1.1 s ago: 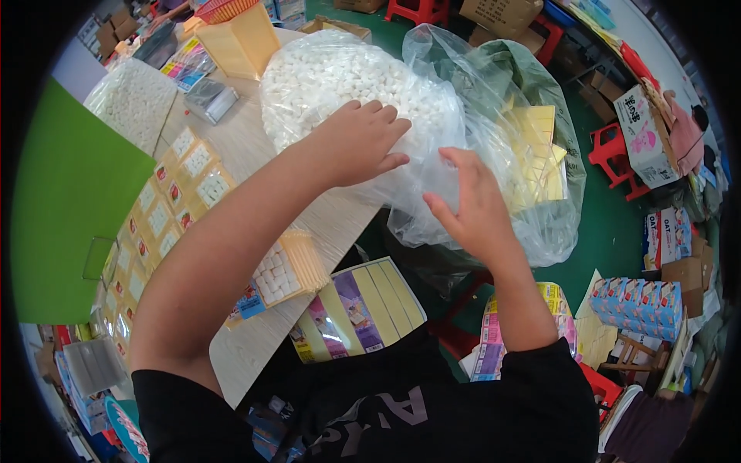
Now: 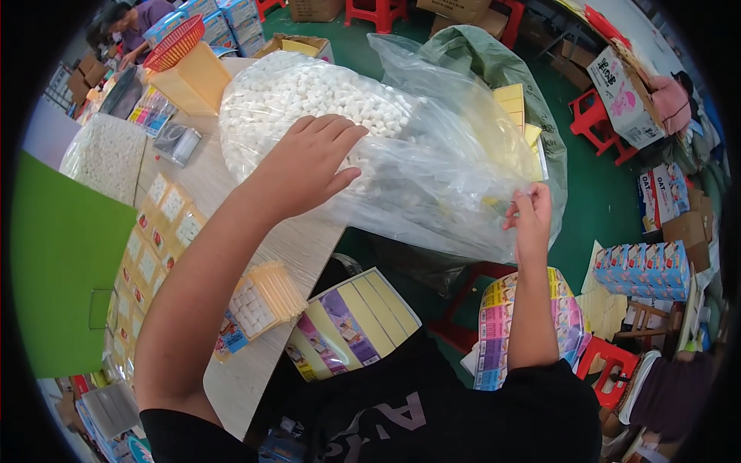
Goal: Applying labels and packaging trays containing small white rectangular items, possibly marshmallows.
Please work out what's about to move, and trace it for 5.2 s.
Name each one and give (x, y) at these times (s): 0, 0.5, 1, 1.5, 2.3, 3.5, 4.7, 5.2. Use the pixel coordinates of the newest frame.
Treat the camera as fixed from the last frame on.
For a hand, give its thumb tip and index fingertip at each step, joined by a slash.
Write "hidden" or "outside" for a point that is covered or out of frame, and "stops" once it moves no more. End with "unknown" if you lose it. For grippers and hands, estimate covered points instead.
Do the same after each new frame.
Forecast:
clear plastic bag of white marshmallows: (365, 139) (364, 141) (366, 139) (367, 138) (349, 151) stops
stack of marshmallow trays with blue label: (252, 308) (252, 308) (252, 308) (252, 308) (252, 308) (263, 284) (311, 245) (316, 225)
right hand: (515, 191)/(521, 189) (511, 164)/(513, 162) (514, 152)/(517, 150) (518, 151)/(518, 150) (369, 270)/(365, 242) (306, 294)/(310, 249) (351, 278)/(357, 220) (349, 268)/(359, 216)

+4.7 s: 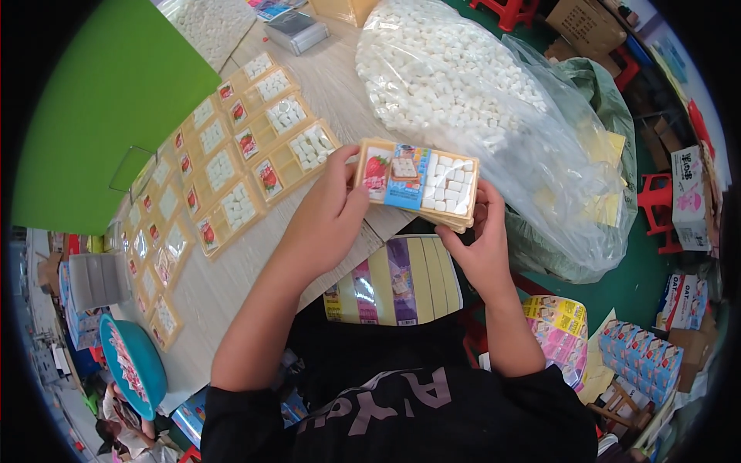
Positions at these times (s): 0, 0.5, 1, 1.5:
stack of marshmallow trays with blue label: (417, 182) (429, 164) stops
left hand: (360, 184)/(355, 150) (380, 149)/(368, 126) (385, 144)/(365, 120) (385, 148)/(355, 118)
right hand: (440, 230)/(471, 179) (440, 220)/(473, 176) (436, 229)/(471, 182) (442, 226)/(489, 174)

